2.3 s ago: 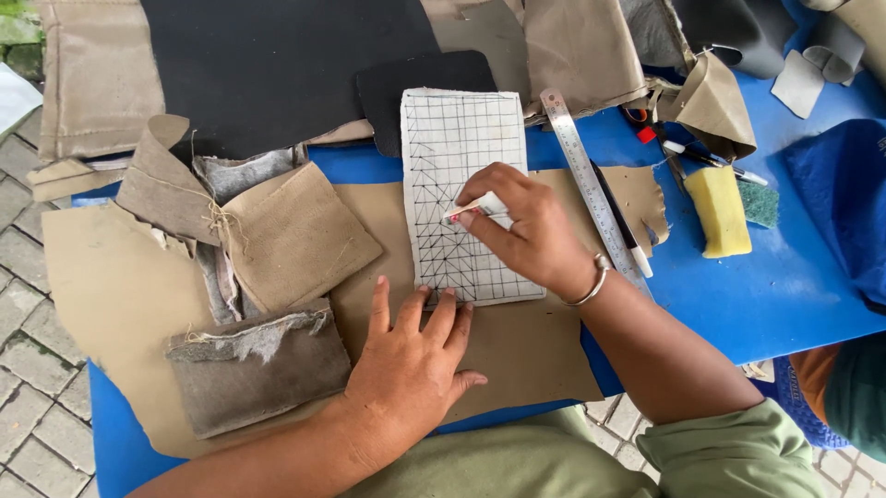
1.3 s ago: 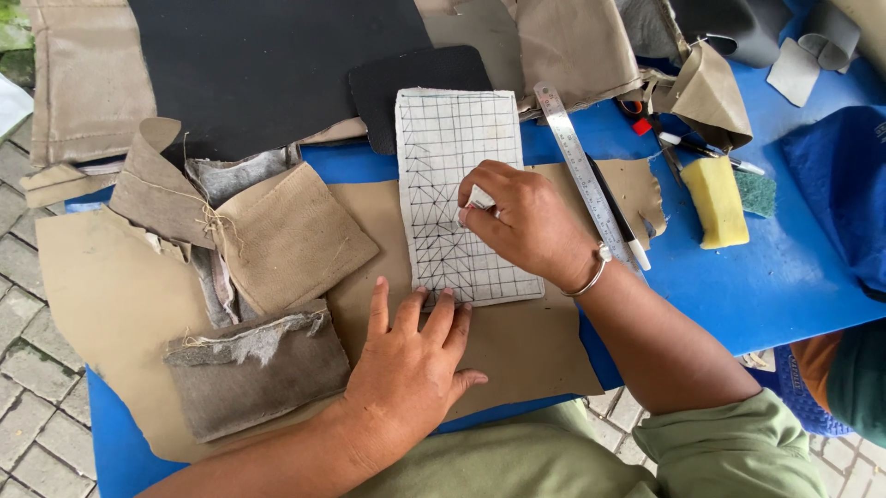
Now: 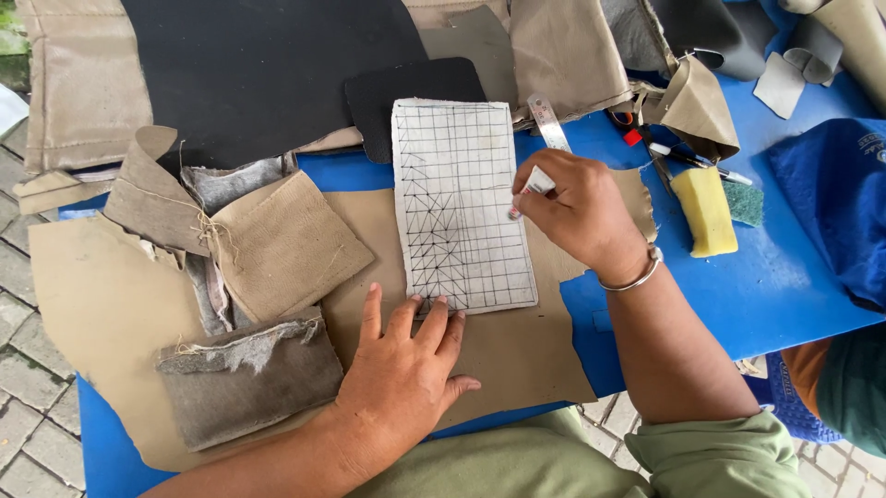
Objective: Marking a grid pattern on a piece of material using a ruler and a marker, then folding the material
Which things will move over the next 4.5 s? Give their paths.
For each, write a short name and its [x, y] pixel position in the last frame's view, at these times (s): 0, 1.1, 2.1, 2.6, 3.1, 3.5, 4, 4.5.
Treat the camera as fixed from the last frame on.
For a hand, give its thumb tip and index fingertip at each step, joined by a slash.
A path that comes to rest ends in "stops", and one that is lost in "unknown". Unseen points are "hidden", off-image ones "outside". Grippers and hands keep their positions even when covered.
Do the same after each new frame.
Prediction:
white grid-marked piece of material: [461, 206] [463, 225] [467, 226] stops
small white and red glue tube: [534, 187] [455, 212] [527, 196] [477, 201] [434, 209] [469, 191] [516, 182] [543, 176]
left hand: [479, 384]/[455, 315] [480, 385]/[456, 322] [481, 383]/[460, 322] [480, 387]/[455, 327] [479, 388]/[453, 336] [478, 385]/[454, 333] [477, 386]/[459, 330] [440, 332]/[455, 305]
right hand: [523, 198]/[517, 198] [439, 218]/[443, 212] [519, 204]/[513, 204] [456, 205]/[462, 196] [417, 215]/[417, 204] [459, 196]/[459, 198] [518, 190]/[503, 192] [543, 186]/[529, 183]

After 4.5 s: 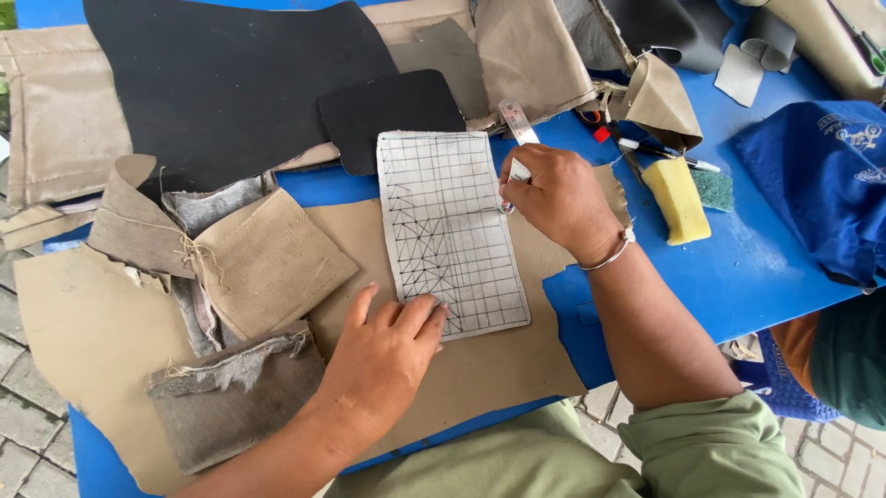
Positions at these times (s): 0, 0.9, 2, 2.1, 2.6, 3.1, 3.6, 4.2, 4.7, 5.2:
white grid-marked piece of material: [448, 235] [454, 270] stops
small white and red glue tube: [516, 178] [445, 216] [450, 213] [456, 211] [488, 203] [514, 192] [434, 218] [436, 209] [468, 197] [505, 186]
left hand: [428, 336]/[440, 309] [442, 360]/[448, 367] [439, 363]/[447, 368] [438, 363]/[446, 369] [436, 362]/[447, 366] [439, 361]/[449, 365] [441, 364]/[447, 368] [440, 364]/[445, 371] stops
right hand: [517, 187]/[504, 186] [431, 222]/[432, 216] [445, 218]/[441, 218] [446, 217]/[448, 217] [485, 210]/[478, 214] [508, 201]/[500, 203] [413, 225]/[418, 217] [425, 211]/[427, 212] [464, 202]/[460, 204] [500, 189]/[493, 193]

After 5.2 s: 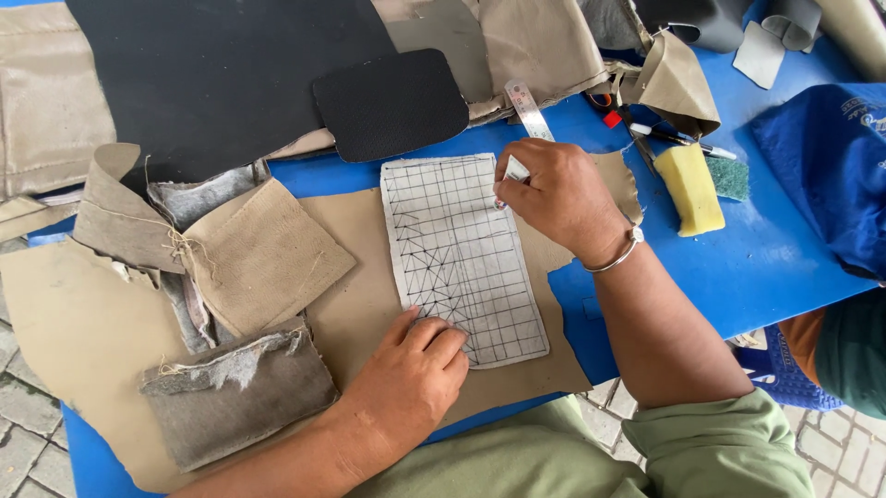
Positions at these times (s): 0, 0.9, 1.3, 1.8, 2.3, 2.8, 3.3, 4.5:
small white and red glue tube: [512, 176] [414, 205] [447, 183] [484, 173] [497, 153] [407, 172] [449, 165] [425, 171]
left hand: [438, 357]/[450, 363] [454, 345]/[437, 294] [453, 346]/[438, 296] [453, 344]/[440, 295] [457, 328]/[433, 267] [396, 229]/[387, 195] [395, 223]/[394, 175] [400, 225]/[400, 157]
right hand: [507, 179]/[500, 183] [396, 211]/[403, 202] [432, 189]/[439, 188] [469, 175]/[473, 179] [479, 157]/[484, 168] [402, 187]/[398, 173] [442, 183]/[444, 169] [418, 183]/[410, 172]

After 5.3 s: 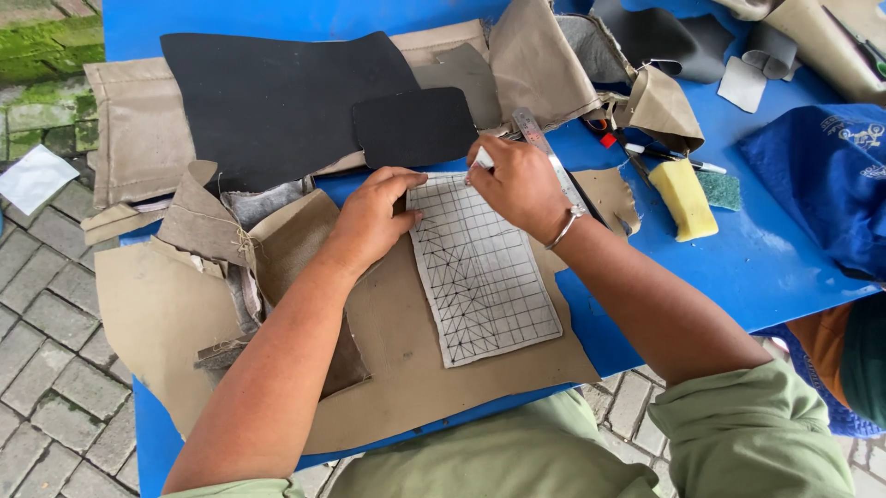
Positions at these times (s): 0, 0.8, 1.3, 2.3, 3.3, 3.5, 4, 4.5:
white grid-marked piece of material: [480, 268] [478, 269] [478, 273] [476, 285] [470, 287] stops
small white and red glue tube: [482, 160] [514, 163] [519, 163] [530, 161] stops
left hand: [421, 213]/[425, 178] [412, 201]/[425, 189] [414, 200]/[424, 185] [424, 205]/[420, 203] [423, 199]/[427, 196] [418, 204]/[419, 203] [429, 208]/[424, 205] [427, 209]/[426, 196]
right hand: [474, 172]/[472, 163] [538, 191]/[512, 184] [483, 177]/[476, 170] [487, 189]/[488, 196] [476, 194]/[470, 190] [479, 193]/[475, 193] [479, 203]/[476, 209] [474, 197]/[468, 189]

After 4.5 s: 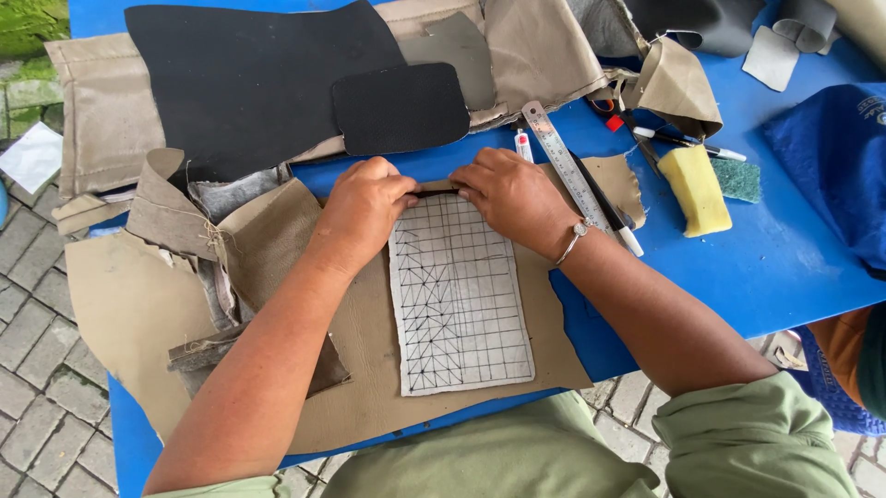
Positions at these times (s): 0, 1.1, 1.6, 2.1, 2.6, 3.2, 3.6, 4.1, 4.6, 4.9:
left hand: [415, 199]/[413, 185] [405, 216]/[405, 217] [402, 210]/[404, 216] [400, 207]/[401, 217] [399, 209]/[406, 196] [402, 218]/[405, 223] [399, 226]/[399, 232] [403, 226]/[404, 211] stops
right hand: [462, 188]/[457, 180] [476, 207]/[467, 207] [476, 205]/[469, 209] [476, 199]/[466, 196] [472, 202]/[468, 193] [475, 200]/[471, 199] [472, 208]/[469, 211] [474, 195]/[469, 197] [471, 202]/[467, 201] [471, 203]/[468, 203]

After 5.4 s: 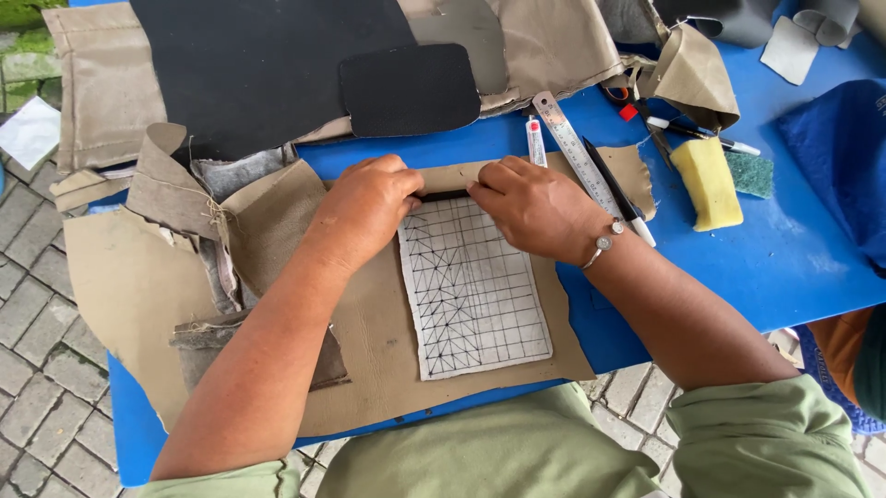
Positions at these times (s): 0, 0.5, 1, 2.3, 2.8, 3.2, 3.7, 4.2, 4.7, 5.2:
left hand: [410, 206]/[420, 190] [410, 210]/[412, 195] [405, 211]/[415, 211] [407, 197]/[412, 191] [401, 205]/[409, 216] [396, 198]/[419, 198] [413, 204]/[412, 208] [408, 204]/[413, 219] [402, 202]/[409, 221] [410, 208]/[409, 206]
right hand: [482, 196]/[476, 197] [477, 189]/[478, 186] [475, 194]/[473, 198] [476, 180]/[475, 178] [477, 194]/[475, 198] [486, 182]/[477, 177] [484, 188]/[481, 191] [478, 191]/[475, 190] [477, 192]/[476, 197] [479, 187]/[477, 187]

